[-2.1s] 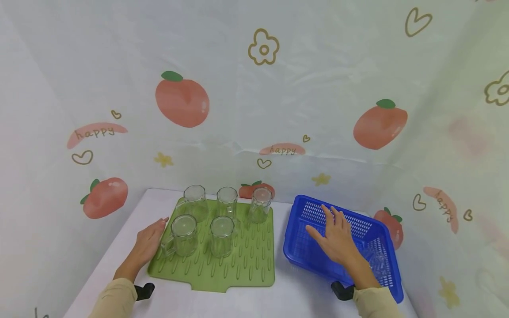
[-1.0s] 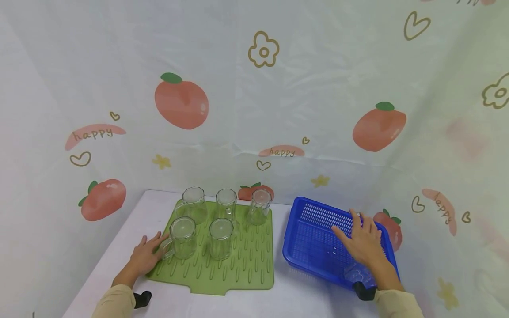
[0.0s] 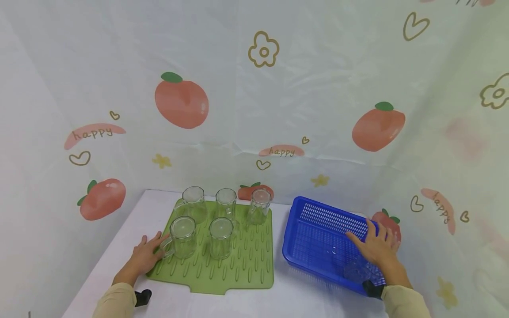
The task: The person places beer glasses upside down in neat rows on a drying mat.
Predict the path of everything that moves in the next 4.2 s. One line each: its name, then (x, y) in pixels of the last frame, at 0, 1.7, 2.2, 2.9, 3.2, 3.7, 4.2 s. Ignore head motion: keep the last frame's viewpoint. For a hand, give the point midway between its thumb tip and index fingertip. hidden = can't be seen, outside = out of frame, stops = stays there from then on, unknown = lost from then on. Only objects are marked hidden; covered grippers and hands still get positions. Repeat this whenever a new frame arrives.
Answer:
clear glass beer mug: (363, 269) hidden (354, 265) (335, 247) (328, 237) (314, 224) (301, 216)

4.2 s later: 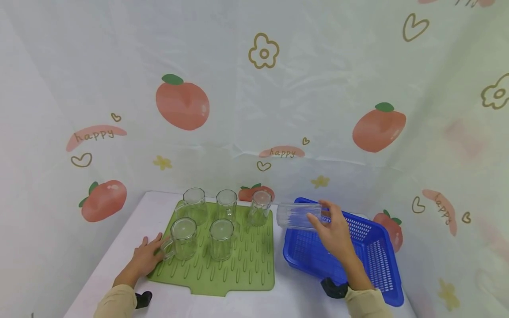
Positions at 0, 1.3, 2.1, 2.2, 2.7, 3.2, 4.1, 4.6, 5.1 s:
clear glass beer mug: (301, 216) (270, 220) (258, 226) (256, 226) (251, 227) (246, 227) (241, 230) (245, 232) (247, 233)
left hand: (162, 247) (162, 247) (151, 227) (149, 221) (168, 202) (210, 210) (234, 224) (240, 227) (245, 226)
right hand: (312, 209) (285, 211) (271, 219) (270, 220) (265, 221) (261, 223) (258, 227) (251, 233) (252, 238)

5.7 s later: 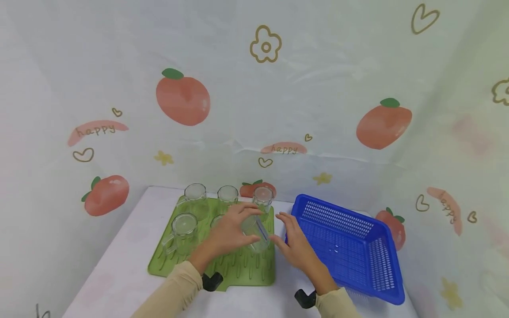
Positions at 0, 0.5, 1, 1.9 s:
clear glass beer mug: (254, 231) (258, 240) stops
left hand: (259, 228) (269, 238) stops
right hand: (271, 227) (281, 216) stops

